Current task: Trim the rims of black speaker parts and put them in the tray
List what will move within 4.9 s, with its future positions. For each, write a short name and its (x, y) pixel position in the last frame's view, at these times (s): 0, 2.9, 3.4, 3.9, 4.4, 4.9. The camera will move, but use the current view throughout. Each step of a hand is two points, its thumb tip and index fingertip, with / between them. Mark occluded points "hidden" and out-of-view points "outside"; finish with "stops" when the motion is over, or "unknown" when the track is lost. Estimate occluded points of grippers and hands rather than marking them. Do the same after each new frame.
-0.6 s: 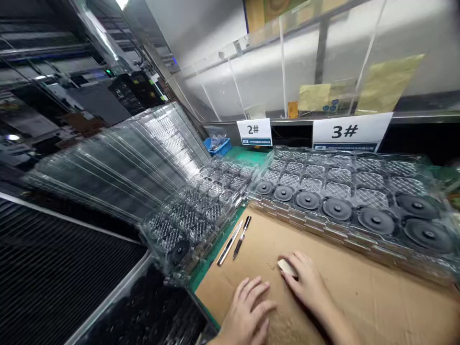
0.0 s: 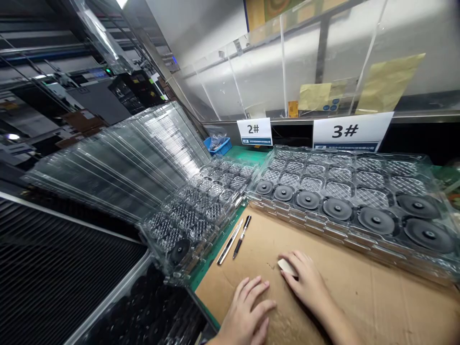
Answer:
white wedge-shaped pad: (287, 266) (399, 329) (399, 329) (399, 329) (391, 323) (347, 310)
black oval speaker part: hidden hidden hidden outside (264, 296) (267, 271)
left hand: (256, 317)/(274, 305) (267, 303)/(277, 292) (273, 310)/(280, 296) outside (255, 295)/(266, 275) (261, 276)/(264, 258)

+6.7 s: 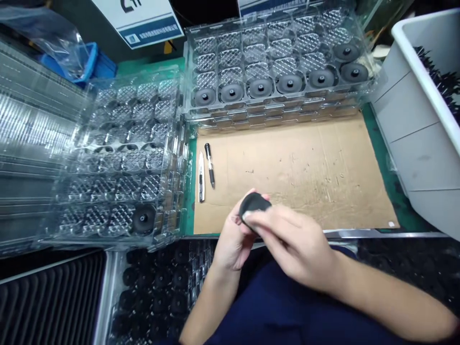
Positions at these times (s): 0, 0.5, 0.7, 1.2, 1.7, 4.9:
white wedge-shaped pad: (249, 218) (283, 200) (263, 205) (286, 202) (257, 182) (234, 228)
black oval speaker part: (254, 209) (279, 219) (272, 212) (257, 197) (261, 204) (259, 246)
left hand: (262, 217)/(257, 192) (273, 234)/(271, 196) unknown
right hand: (265, 215)/(247, 204) (295, 220)/(275, 210) (283, 215)/(257, 215) (288, 201)/(279, 196) (279, 197)/(265, 182) (256, 225)/(237, 225)

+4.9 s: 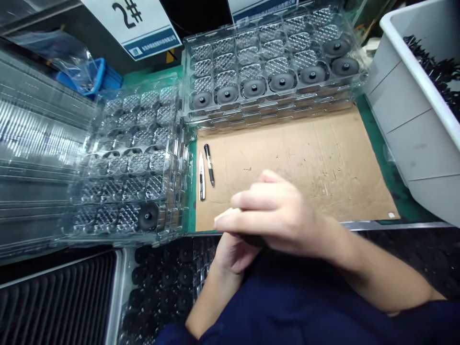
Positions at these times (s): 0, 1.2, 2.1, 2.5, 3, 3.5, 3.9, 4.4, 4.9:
white wedge-shaped pad: (224, 217) (266, 209) (230, 195) (245, 191) (265, 169) (260, 197) (288, 192) (289, 188) (287, 187)
black oval speaker part: (253, 238) (253, 214) (244, 213) (239, 205) (253, 220) (263, 219) (247, 225) (268, 220) (269, 204)
left hand: (242, 212)/(254, 200) (259, 249)/(235, 193) (247, 212)/(241, 182) (235, 214)/(236, 184) (235, 222)/(256, 199) (249, 224)/(261, 198) (220, 246)/(242, 210) (282, 253)/(229, 194) (282, 229)/(247, 176)
right hand: (246, 214)/(229, 216) (274, 231)/(263, 210) (244, 218)/(229, 207) (260, 203)/(250, 202) (265, 177)/(256, 171) (275, 219)/(260, 201) (293, 196)/(284, 191) (300, 191)/(290, 185) (293, 220)/(282, 201)

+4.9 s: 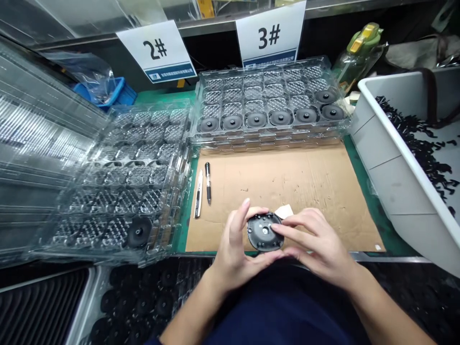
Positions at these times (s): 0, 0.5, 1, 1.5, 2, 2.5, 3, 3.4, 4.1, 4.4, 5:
black oval speaker part: (265, 231) (238, 201) (295, 81) (300, 102) stops
black oval speaker part: hidden hidden outside outside outside outside outside outside (448, 113) (360, 149) (243, 234)
left hand: (277, 259)/(249, 206) (230, 204)/(233, 199) (301, 76)/(294, 82) (276, 127)/(272, 125) unknown
right hand: (287, 250)/(277, 230) (274, 167)/(268, 180) (285, 148)/(281, 161) (283, 150)/(280, 161) (275, 161)/(280, 169) (285, 177)/(289, 182) (297, 180)/(292, 181) (401, 133)/(389, 118) unknown

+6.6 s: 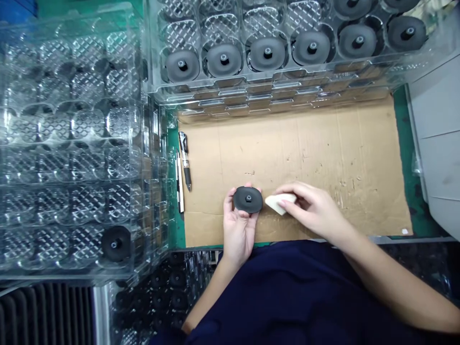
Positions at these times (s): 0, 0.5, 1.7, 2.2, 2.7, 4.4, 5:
white wedge-shaped pad: (279, 202) (259, 210) (290, 273) (310, 231) (299, 213) (295, 238) (308, 280)
black oval speaker part: (248, 199) (246, 198) (277, 237) (290, 241) (305, 246) (309, 264) (306, 234)
left hand: (246, 208)/(236, 192) (245, 208)/(236, 191) (286, 242)/(271, 206) unknown
right hand: (282, 202)/(275, 197) (260, 205)/(254, 206) (296, 255)/(276, 240) (341, 267)/(312, 255) (321, 227)/(298, 219) (322, 245)/(294, 227) (342, 282)/(313, 258)

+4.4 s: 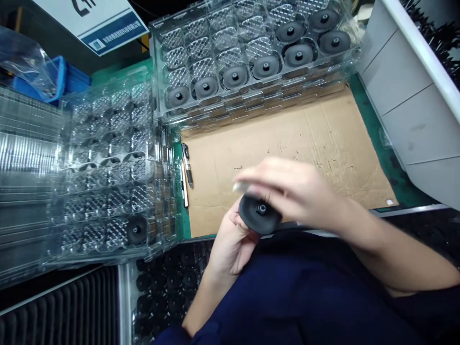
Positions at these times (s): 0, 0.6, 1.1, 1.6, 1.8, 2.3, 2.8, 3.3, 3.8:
white wedge-shaped pad: (241, 187) (242, 205) (257, 222) (235, 228) (280, 173) (249, 204) (277, 181) stops
black oval speaker part: (260, 211) (256, 190) (278, 238) (271, 239) (272, 224) (269, 225) (244, 208) (267, 209) (275, 226)
left hand: (254, 212)/(257, 191) (251, 205)/(252, 182) (272, 233)/(277, 204) (269, 223)/(272, 199) (268, 231)/(272, 197) (259, 219)/(265, 197) (220, 203)/(253, 189) (278, 229)/(246, 185) (283, 243)/(255, 181)
right hand: (260, 190)/(243, 182) (265, 205)/(249, 195) (272, 233)/(252, 223) (263, 216)/(244, 217) (281, 180)/(271, 176) (283, 196)/(264, 193) (289, 172)/(279, 164) (290, 204)/(282, 193) (285, 231)/(283, 215)

